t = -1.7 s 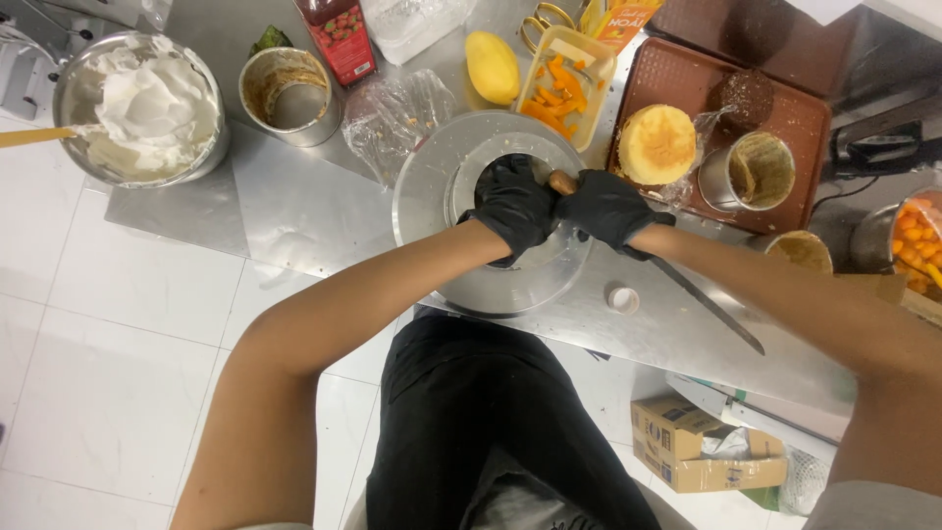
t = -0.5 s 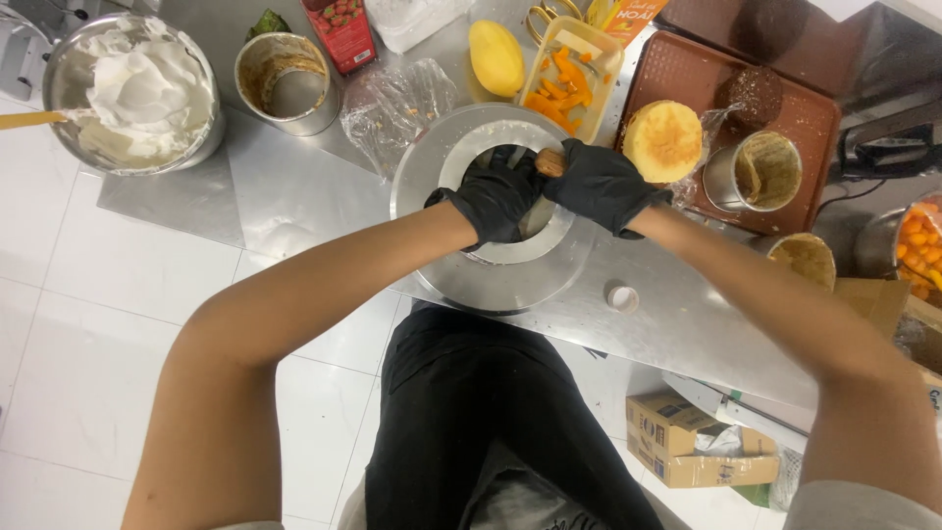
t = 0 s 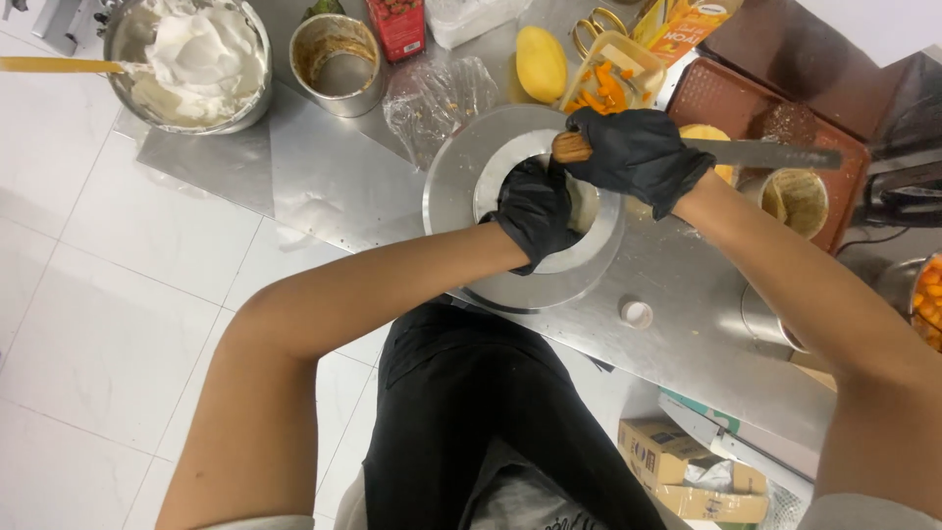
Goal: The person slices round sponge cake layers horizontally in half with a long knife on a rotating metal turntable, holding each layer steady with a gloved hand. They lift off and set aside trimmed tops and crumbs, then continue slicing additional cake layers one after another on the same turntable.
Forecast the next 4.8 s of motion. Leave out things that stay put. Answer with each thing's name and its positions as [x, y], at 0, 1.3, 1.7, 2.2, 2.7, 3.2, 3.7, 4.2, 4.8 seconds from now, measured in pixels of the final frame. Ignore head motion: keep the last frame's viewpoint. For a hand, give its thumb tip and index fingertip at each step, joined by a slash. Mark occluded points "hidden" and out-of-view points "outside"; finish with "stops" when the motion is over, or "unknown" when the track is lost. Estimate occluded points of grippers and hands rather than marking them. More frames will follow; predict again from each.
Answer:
long knife with wooden handle: [698, 152] [689, 250] [670, 288] [617, 178] [668, 305] [605, 163] [745, 188] [669, 305] [660, 157]
large round metal cake pan: [539, 202] [569, 192] [567, 186] [575, 213] [586, 189] [559, 186] [584, 184] [608, 192] [606, 190]
round removable pan base: [567, 211] [571, 218] [565, 180] [570, 239] [569, 187] [571, 184] [574, 180] [592, 184] [583, 181]
left hand: [570, 177]/[571, 177] [597, 197]/[589, 179] [601, 193]/[581, 159] [600, 214]/[592, 185] [609, 196]/[600, 164] [585, 195]/[580, 191] [603, 207]/[598, 190] [619, 230]/[633, 197] [637, 165]/[651, 148]
right hand: [571, 173]/[576, 122] [604, 192]/[641, 142] [595, 207]/[604, 202] [605, 196]/[616, 149] [605, 213]/[624, 197] [595, 183]/[620, 121] [614, 161]/[628, 99] [626, 218]/[640, 199] [642, 181]/[653, 157]

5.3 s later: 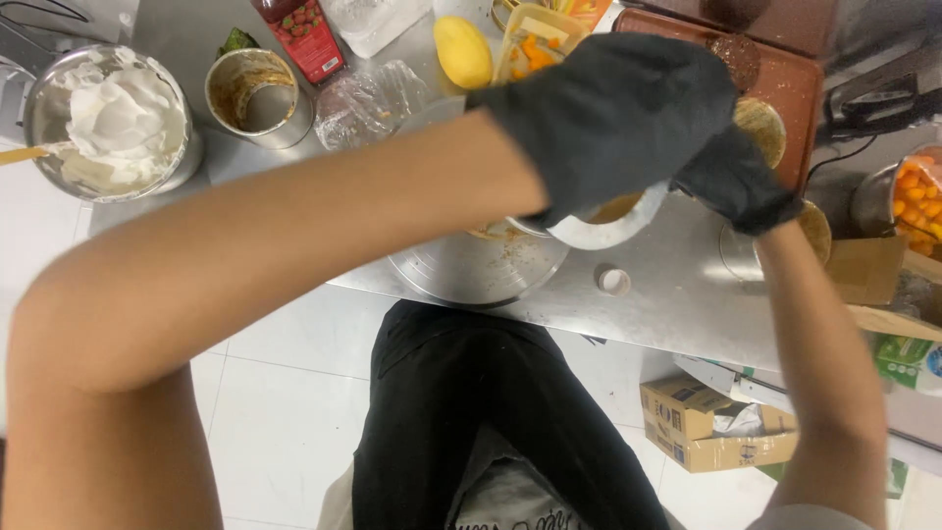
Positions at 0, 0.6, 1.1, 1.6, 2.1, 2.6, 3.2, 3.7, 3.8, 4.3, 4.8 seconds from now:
long knife with wooden handle: [625, 298] [654, 399] [664, 378] [669, 384] [695, 410] [850, 276] [583, 247] [552, 235] [553, 235] [547, 226] [533, 250]
large round metal cake pan: [596, 203] [660, 303] [677, 263] [689, 271] stops
large golden sponge cake: [497, 231] [481, 175] [478, 170] [468, 167] [464, 165] [476, 171] [475, 186] [476, 187] [477, 187] [475, 189] [471, 195]
round removable pan base: [500, 168] [480, 163] [477, 158] [467, 157] [462, 155] [479, 165] [480, 182] [480, 184] [481, 183] [480, 185] [476, 190]
round metal turntable: [478, 236] [478, 236] [478, 236] [478, 236] [478, 236] [478, 236] [478, 236] [478, 236] [478, 236] [478, 236] [480, 202]
left hand: [639, 153]/[673, 119] [544, 204]/[531, 91] [540, 196]/[518, 85] [529, 176]/[499, 70] [527, 156]/[477, 64] [487, 243]/[517, 133] [467, 273]/[508, 173] [474, 269]/[507, 174] [476, 269]/[508, 175] [480, 268]/[508, 177] [493, 268]/[500, 179]
right hand: [663, 159]/[665, 139] [662, 314]/[652, 318] [673, 286]/[621, 294] [670, 293]/[639, 295] [728, 335]/[710, 338] [915, 356]/[869, 330] [590, 307]/[582, 284] [563, 288]/[554, 263] [563, 286]/[555, 261] [558, 284]/[550, 260] [544, 306]/[540, 277]

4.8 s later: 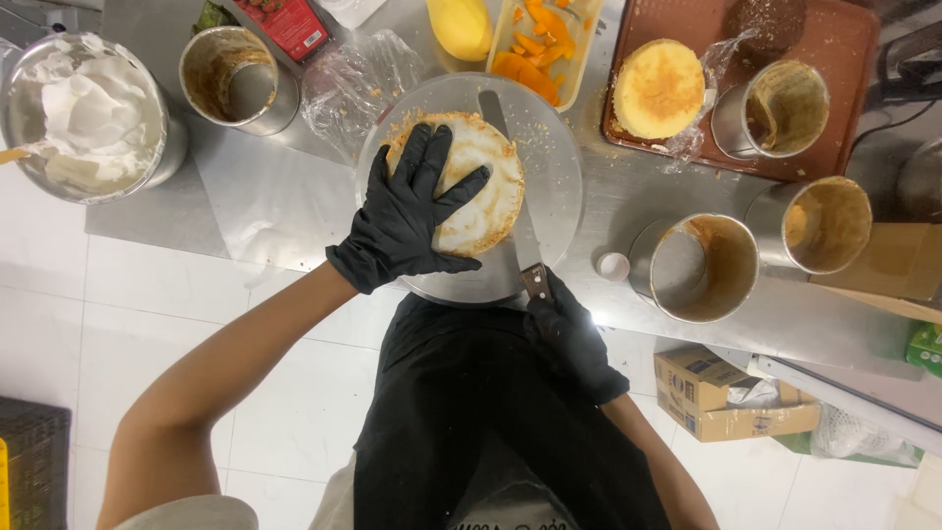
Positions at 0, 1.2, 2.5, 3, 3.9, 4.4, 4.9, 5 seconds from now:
long knife with wooden handle: [525, 243] [464, 278] [554, 312] [558, 318] [546, 247] [567, 188] [562, 245] [552, 250]
large golden sponge cake: [453, 185] [475, 198] [465, 192] [465, 192] [475, 192] [475, 159] [481, 151] [479, 144]
round removable pan base: [456, 183] [474, 195] [687, 260] stops
round metal turntable: [469, 188] [471, 181] [479, 180] [479, 180] [466, 178] [461, 148] stops
left hand: [475, 269]/[482, 171] [402, 218]/[372, 190] [676, 234]/[666, 225] [678, 281]/[698, 261] [508, 228]/[512, 155] [526, 178]/[535, 98] [530, 224]/[526, 121] [530, 212]/[522, 111]
right hand: [535, 305]/[534, 272] [490, 336]/[487, 306] [579, 399]/[577, 348] [573, 375]/[569, 336] [543, 309]/[556, 272] [574, 251]/[572, 216] [562, 307]/[572, 265] [551, 314]/[566, 269]

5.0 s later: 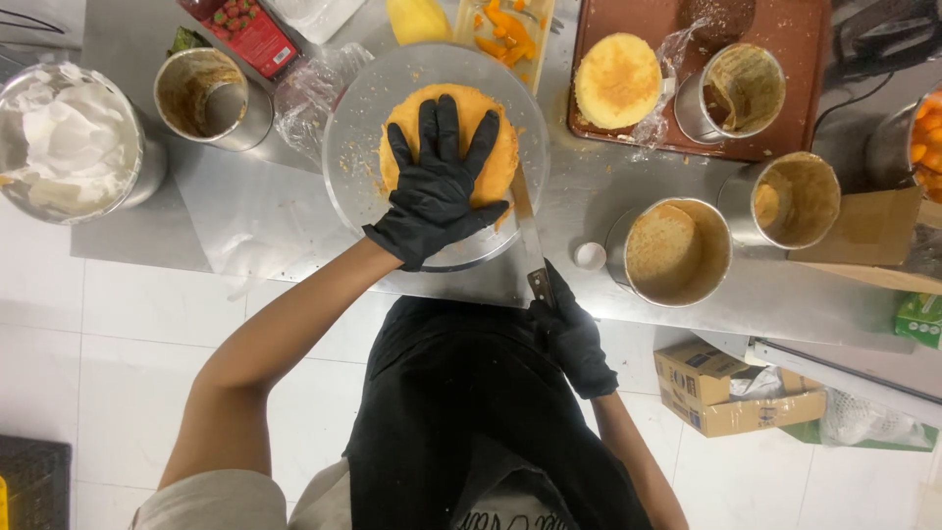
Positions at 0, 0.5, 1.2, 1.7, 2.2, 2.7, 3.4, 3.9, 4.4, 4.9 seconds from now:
long knife with wooden handle: [531, 247] [430, 206] [549, 220] [537, 250] [535, 253] [531, 253] [526, 269] [529, 276] [531, 303] [524, 295]
large golden sponge cake: [449, 150] [336, 97] [428, 155] [432, 159] [429, 161] [430, 157] [427, 157] [433, 155] [434, 160] [437, 152]
left hand: [504, 210]/[485, 116] [280, 67]/[304, 53] [372, 152]/[363, 96] [475, 176]/[457, 102] [476, 184]/[462, 106] [480, 179]/[460, 103] [477, 165]/[446, 99] [479, 159]/[437, 97] [435, 139]/[406, 83] [433, 138]/[388, 92]
right hand: [537, 309]/[547, 265] [449, 284]/[448, 221] [563, 303]/[565, 256] [551, 326]/[557, 285] [558, 327]/[557, 287] [561, 337]/[559, 295] [568, 355]/[555, 322] [568, 355]/[560, 314] [573, 376]/[562, 331] [561, 363]/[552, 319]

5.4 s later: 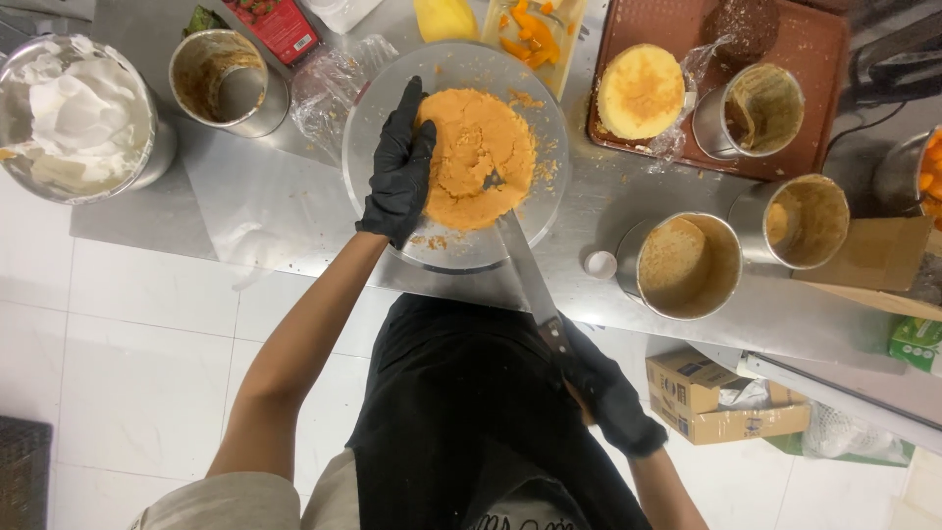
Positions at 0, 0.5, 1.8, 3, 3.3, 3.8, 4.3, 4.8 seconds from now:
long knife with wooden handle: [539, 294] [521, 274] [509, 258] [520, 278] [508, 263] [515, 274] [525, 279] [530, 285]
large golden sponge cake: [471, 158] [471, 153] [473, 137] [469, 135] [459, 133] [454, 134] [456, 136] [457, 142]
left hand: [436, 131]/[422, 84] [425, 150]/[399, 116] [431, 154]/[390, 122] [423, 125]/[391, 87] [409, 129]/[376, 97] [402, 122]/[365, 89] [409, 125]/[368, 90] [423, 135]/[379, 94]
right hand: [567, 366]/[563, 319] [549, 336]/[545, 298] [527, 316]/[525, 275] [537, 343]/[537, 300] [531, 327]/[529, 285] [533, 335]/[533, 291] [546, 347]/[544, 299] [551, 348]/[550, 306]

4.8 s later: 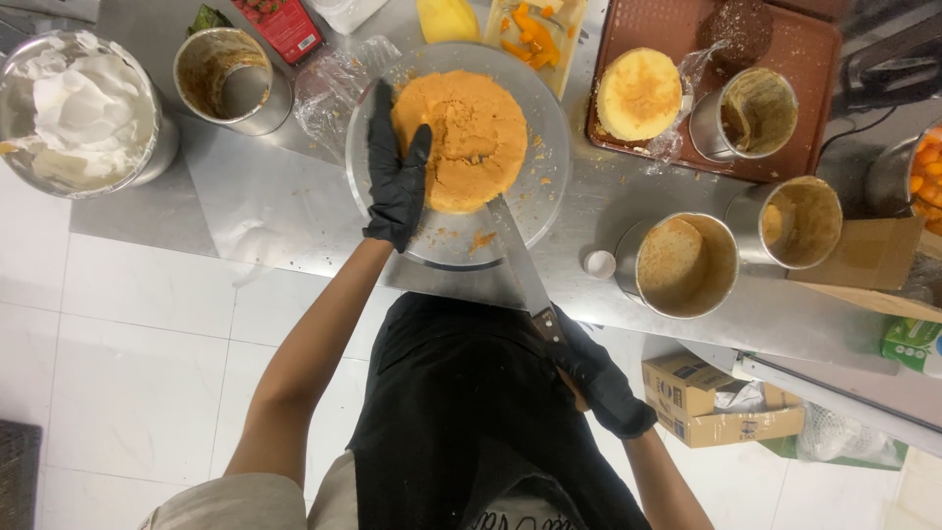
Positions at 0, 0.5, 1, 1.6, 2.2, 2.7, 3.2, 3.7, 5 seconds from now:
long knife with wooden handle: [530, 283] [529, 269] [513, 253] [518, 263] [524, 290] [519, 279] [521, 274] [518, 262] [500, 241]
left hand: [426, 133]/[382, 91] [412, 130]/[390, 94] [414, 148]/[392, 116] [420, 155]/[372, 123] [414, 148]/[394, 116] [425, 165]/[392, 139] [425, 139]/[403, 101] [433, 155]/[397, 125] [446, 160]/[390, 129]
right hand: [551, 345]/[549, 303] [551, 332]/[549, 290] [531, 317]/[526, 280] [541, 326]/[537, 284] [544, 348]/[540, 306] [541, 343]/[537, 301] [541, 334]/[534, 292] [536, 322]/[532, 280] [517, 299]/[512, 263]

